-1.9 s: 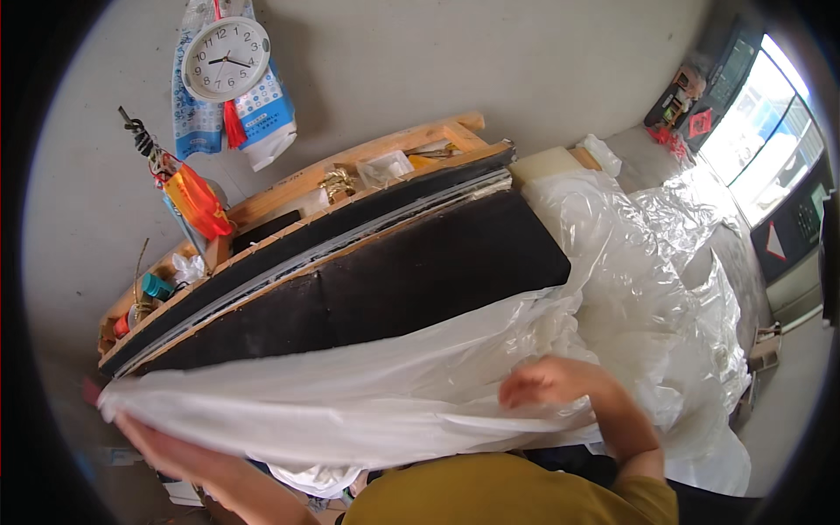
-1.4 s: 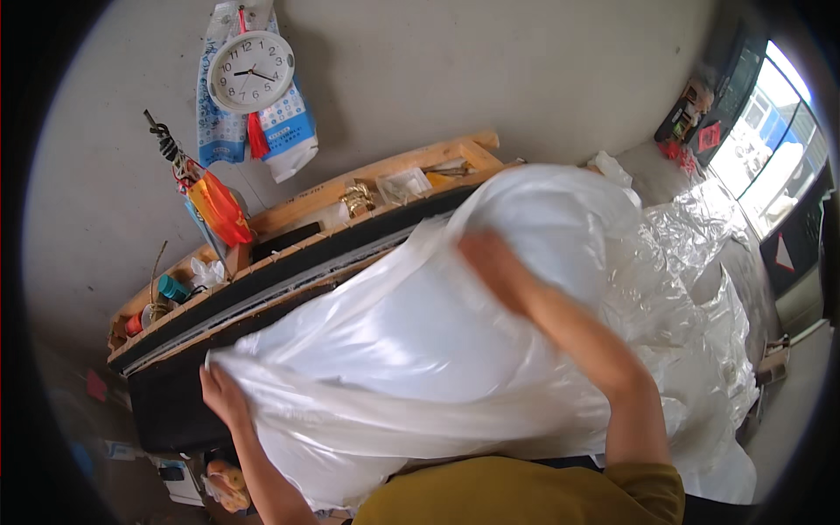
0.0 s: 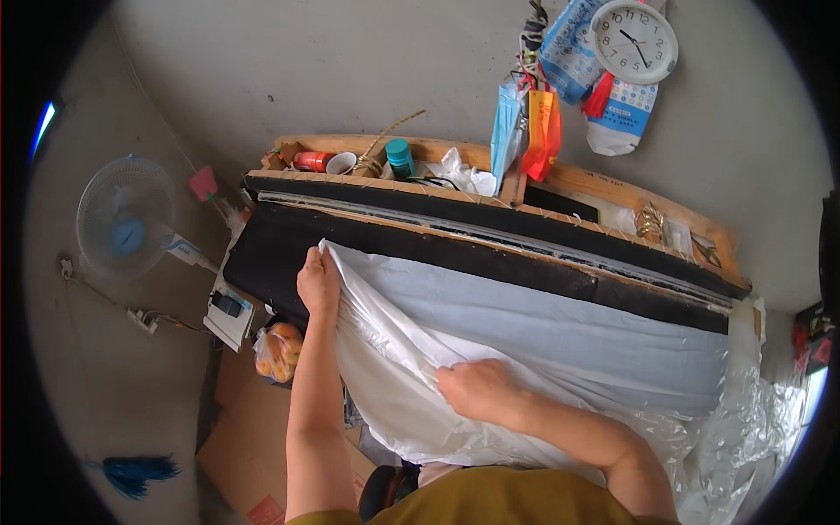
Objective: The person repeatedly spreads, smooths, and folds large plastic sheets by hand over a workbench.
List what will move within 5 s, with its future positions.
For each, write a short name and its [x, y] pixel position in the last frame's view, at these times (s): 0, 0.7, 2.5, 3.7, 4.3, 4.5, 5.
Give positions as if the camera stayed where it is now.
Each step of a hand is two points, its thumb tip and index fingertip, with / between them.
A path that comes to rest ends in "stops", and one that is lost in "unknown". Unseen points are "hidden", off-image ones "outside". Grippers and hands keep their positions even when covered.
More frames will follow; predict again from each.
large translucent white plastic sheet: [499, 361] [616, 379] [525, 343] [608, 414] [596, 403] [583, 419] [563, 389]
left hand: [323, 249]/[320, 261] [290, 248]/[284, 245] [341, 217]/[326, 214] [572, 358]/[579, 338] [417, 347]/[414, 344] [384, 381]/[382, 377] [404, 309]/[412, 300]

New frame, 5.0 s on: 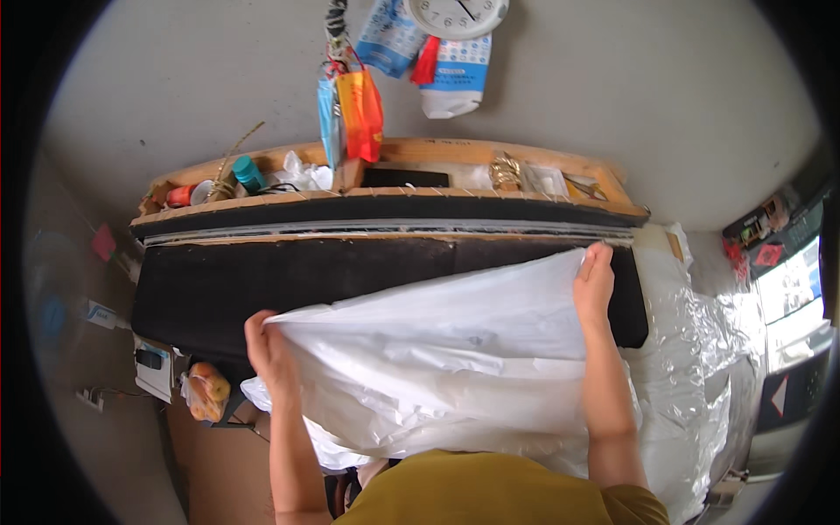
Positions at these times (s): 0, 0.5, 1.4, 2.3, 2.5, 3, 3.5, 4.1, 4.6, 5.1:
large translucent white plastic sheet: [446, 367] [453, 337] [449, 372] [377, 407] [361, 431] [361, 425] [348, 437] outside [326, 524] hidden
left hand: [269, 324]/[273, 314] [315, 243]/[301, 251] [276, 333]/[270, 328] [255, 456]/[246, 451] [327, 423]/[286, 382] [349, 461]/[316, 441] [268, 491]/[254, 476] outside outside unknown
right hand: [594, 252]/[594, 251] [602, 238]/[606, 242] [476, 335]/[489, 296] [675, 259]/[672, 240] [454, 283]/[450, 257] [549, 125]/[523, 109] [379, 457]/[355, 444] [244, 471]/[254, 470] [298, 442]/[304, 436] unknown

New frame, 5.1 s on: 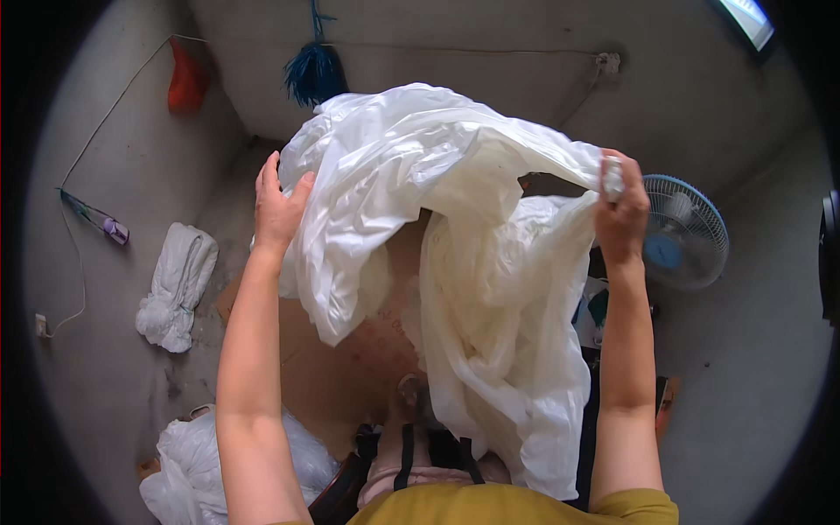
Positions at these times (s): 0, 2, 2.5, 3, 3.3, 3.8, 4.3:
large translucent white plastic sheet: [453, 210] [426, 357] [418, 330] [339, 354] [251, 368] [318, 358] [270, 303]
left hand: [303, 182]/[285, 172] [423, 201]/[423, 211] unknown
right hand: [606, 177]/[612, 164] [796, 386]/[792, 378] [519, 250]/[503, 216] [634, 334]/[634, 326] [415, 318]/[413, 279] [557, 312]/[560, 301] [556, 127]/[530, 125]

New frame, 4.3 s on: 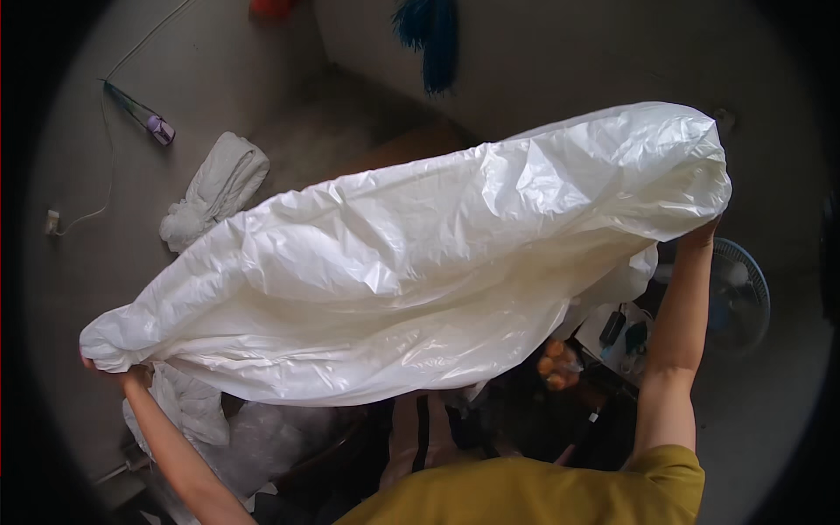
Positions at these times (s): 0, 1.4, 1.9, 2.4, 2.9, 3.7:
large translucent white plastic sheet: [420, 269] [505, 401] hidden hidden hidden hidden
left hand: [125, 350]/[124, 345] [427, 457]/[422, 449] [446, 497]/[452, 487] outside outside outside
right hand: [693, 177]/[672, 164] outside outside outside outside outside

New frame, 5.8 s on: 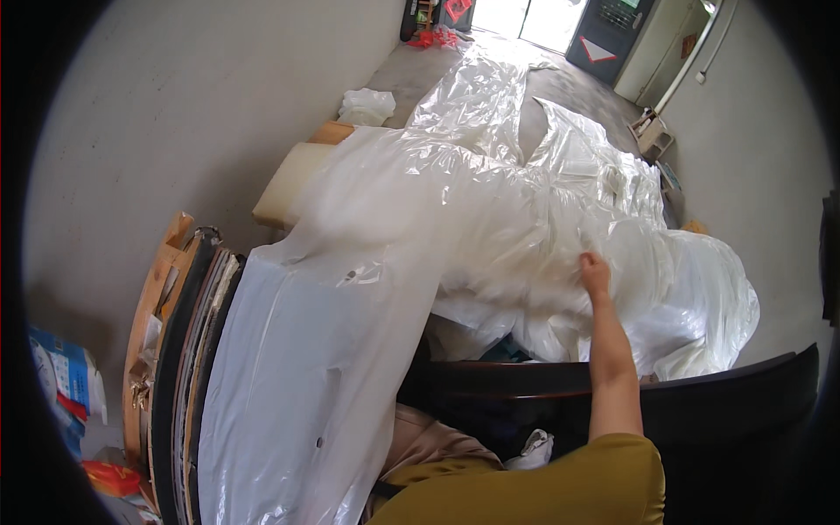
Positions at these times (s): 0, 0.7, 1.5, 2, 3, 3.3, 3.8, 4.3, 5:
large translucent white plastic sheet: [407, 249] [447, 284] [251, 473] [257, 458] outside [275, 508] [272, 515] [278, 522] [316, 454]
left hand: outside [324, 482]/[264, 430] unknown
right hand: [593, 254]/[593, 251] [389, 375]/[373, 366] [438, 156]/[405, 135] [324, 265]/[322, 228] [270, 314]/[249, 287] [315, 242]/[303, 214] [291, 287]/[282, 258] [293, 308]/[282, 283] [291, 326]/[271, 298]

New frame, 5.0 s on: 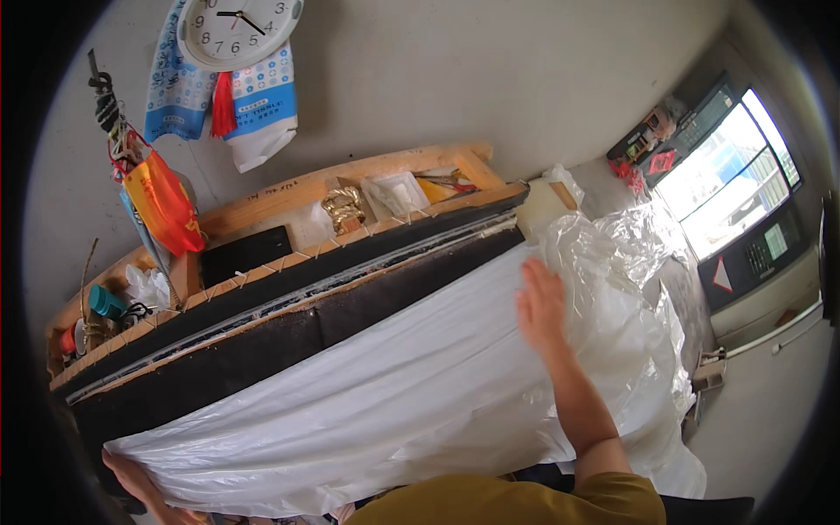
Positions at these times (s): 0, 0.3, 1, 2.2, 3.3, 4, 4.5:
large translucent white plastic sheet: [446, 394] [454, 401] [324, 391] [443, 412] [427, 424] [451, 397] [432, 390]
right hand: [520, 296]/[527, 268] [486, 276]/[488, 260] [527, 212]/[531, 211] [393, 366]/[396, 334] [556, 352]/[551, 349] [537, 324]/[542, 301] [480, 294]/[479, 275]

